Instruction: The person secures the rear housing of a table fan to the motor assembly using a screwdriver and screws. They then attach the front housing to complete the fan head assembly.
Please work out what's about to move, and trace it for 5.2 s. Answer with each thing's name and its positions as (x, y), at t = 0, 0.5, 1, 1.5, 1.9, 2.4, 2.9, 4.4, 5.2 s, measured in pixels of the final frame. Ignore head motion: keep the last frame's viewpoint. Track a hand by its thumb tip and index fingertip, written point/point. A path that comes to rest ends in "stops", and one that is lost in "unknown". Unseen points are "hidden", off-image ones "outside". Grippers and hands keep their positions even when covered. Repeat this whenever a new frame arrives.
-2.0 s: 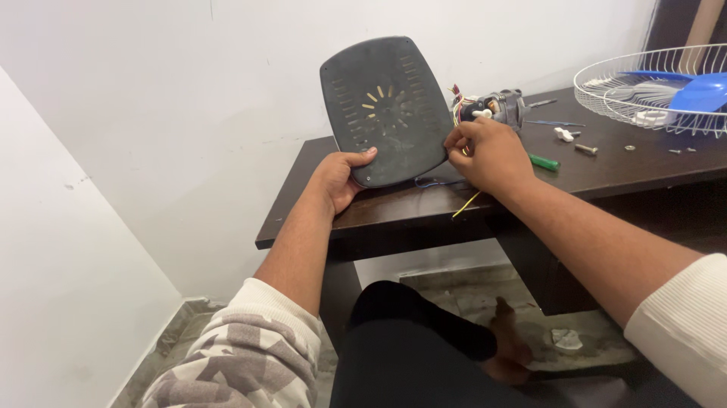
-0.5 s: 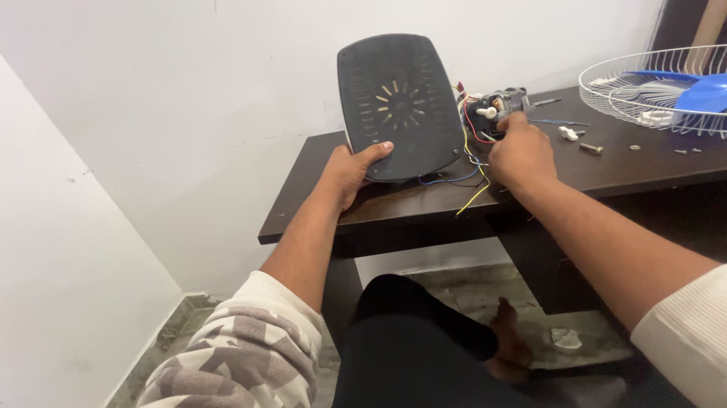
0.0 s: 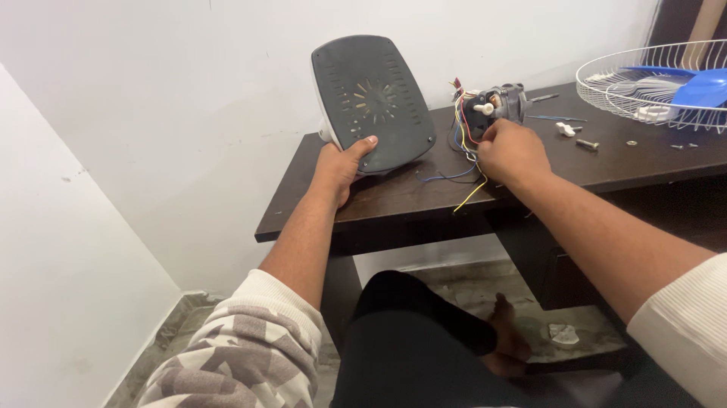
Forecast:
fan base with black vented plate: (373, 103) (373, 103) (374, 101) (380, 101) (381, 101) (381, 100) (382, 97) (392, 99) (391, 99)
green screwdriver: hidden (482, 140) (494, 116) (482, 137) (471, 138) (470, 138) (470, 139) stops
left hand: (372, 140)/(367, 139) (373, 139)/(366, 138) (374, 139)/(369, 138) (377, 140)/(371, 142) (378, 139)/(374, 139) (377, 140)/(373, 140) (381, 142)/(376, 141) (390, 163)/(379, 135) (389, 161)/(381, 142)
right hand: (488, 147)/(492, 136) (490, 136)/(499, 122) (498, 129)/(511, 118) (468, 138)/(475, 134) (463, 143)/(468, 131) (461, 140)/(468, 134) (469, 146)/(478, 132) (463, 138)/(472, 137) (464, 145)/(478, 137)

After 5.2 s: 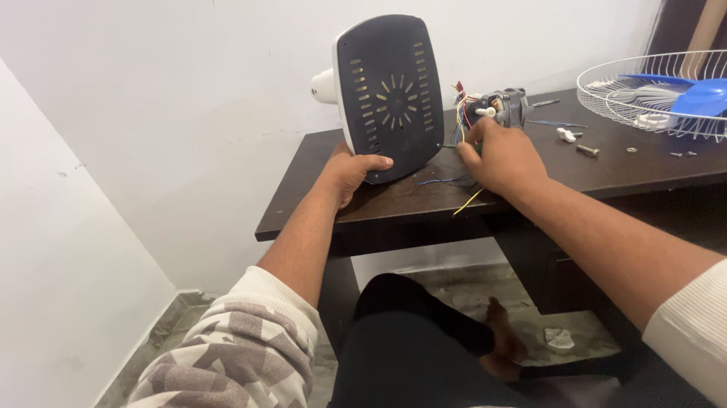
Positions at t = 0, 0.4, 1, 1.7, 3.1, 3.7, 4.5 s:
green screwdriver: (466, 146) (468, 146) (478, 136) (476, 133) (475, 138) stops
right hand: (462, 147)/(476, 139) (462, 143)/(471, 143) (465, 137)/(472, 131) (465, 137)/(471, 130) (467, 128)/(478, 133) (466, 139)/(478, 136) (463, 144)/(473, 136)

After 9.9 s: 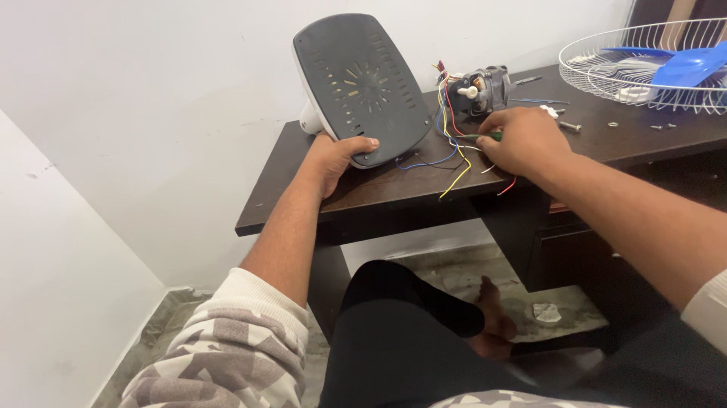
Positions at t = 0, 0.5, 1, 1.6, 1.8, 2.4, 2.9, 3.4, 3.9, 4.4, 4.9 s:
fan base with black vented plate: (362, 90) (365, 89) (366, 86) (358, 87) (351, 87) (338, 90) (339, 88) (341, 92) (342, 96) (333, 98) (328, 135)
small silver screw: (655, 127) (655, 127) (655, 127) (655, 127) (655, 127) (655, 127) (655, 127) (651, 132) (646, 137) (587, 124) (511, 106)
small silver screw: (427, 121) (431, 124) (431, 124) (424, 127) (416, 129) (406, 130) (406, 129) (406, 131) (403, 135) (385, 161) (397, 189)
left hand: (373, 143)/(368, 130) (372, 141)/(366, 127) (371, 137)/(371, 128) (362, 137)/(346, 108) (350, 135)/(328, 109) (299, 109)/(310, 116) (295, 117)/(306, 129) (295, 117)/(291, 110) (320, 44)/(275, 35) (301, 28)/(282, 30) (380, 77)/(377, 71)
right hand: (481, 143)/(483, 133) (496, 136)/(497, 130) (578, 102)/(569, 108) (662, 128)/(669, 129) (654, 131)/(664, 135) (642, 125)/(666, 129) (653, 128)/(665, 129) (632, 130)/(638, 124) (633, 136)/(643, 132) (658, 119)/(673, 135) (616, 98)/(609, 113)

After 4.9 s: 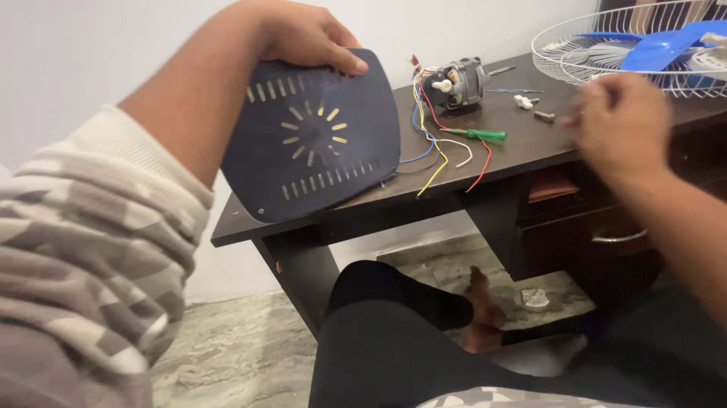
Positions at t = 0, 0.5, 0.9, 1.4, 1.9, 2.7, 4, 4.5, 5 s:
fan base with black vented plate: (311, 134) (337, 139) stops
green screwdriver: (476, 134) (476, 134) (476, 134) (476, 134) (476, 134) (476, 134) (476, 134) (495, 58) (432, 54)
small silver screw: (483, 92) (381, 72) (368, 66) (363, 69) (359, 72) hidden (376, 66) (362, 66) (339, 66)
left hand: (358, 73)/(356, 68) (379, 80)/(381, 80) (381, 78)/(381, 77) (378, 82)/(381, 82) (377, 81)/(380, 80) (378, 81)/(380, 81) (388, 69)/(376, 80) (386, 71)/(376, 70) (384, 71)/(378, 73)
right hand: (590, 82)/(585, 97) (402, 73)/(403, 69) (398, 69)/(399, 68) (395, 70)/(397, 66) (390, 71)/(397, 68) (397, 70)/(408, 65) (481, 83)/(481, 87) (502, 70)/(509, 61) (436, 61)/(430, 40)

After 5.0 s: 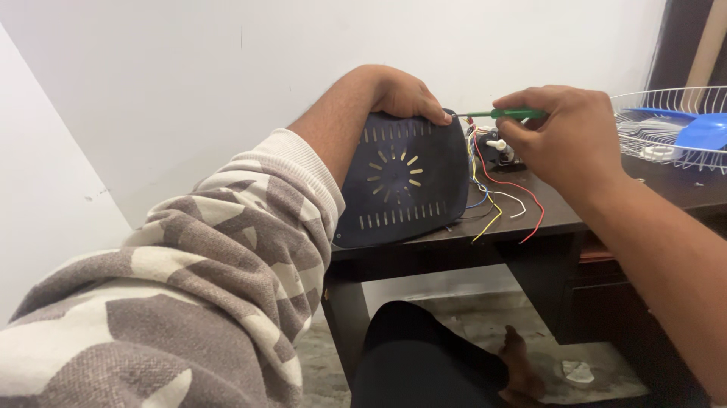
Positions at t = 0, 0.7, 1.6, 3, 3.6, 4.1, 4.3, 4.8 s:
green screwdriver: (502, 113) (501, 111) (486, 112) (487, 99) (485, 98) stops
left hand: (447, 122)/(437, 124) (448, 124)/(439, 123) (445, 128)/(437, 130) (442, 136)/(442, 132) stops
right hand: (501, 119)/(497, 101) (499, 120)/(500, 106) (487, 111)/(501, 108) (489, 113)/(497, 95) (477, 110)/(495, 97) (477, 103)/(495, 107) (490, 121)/(493, 98) (473, 120)/(482, 104)

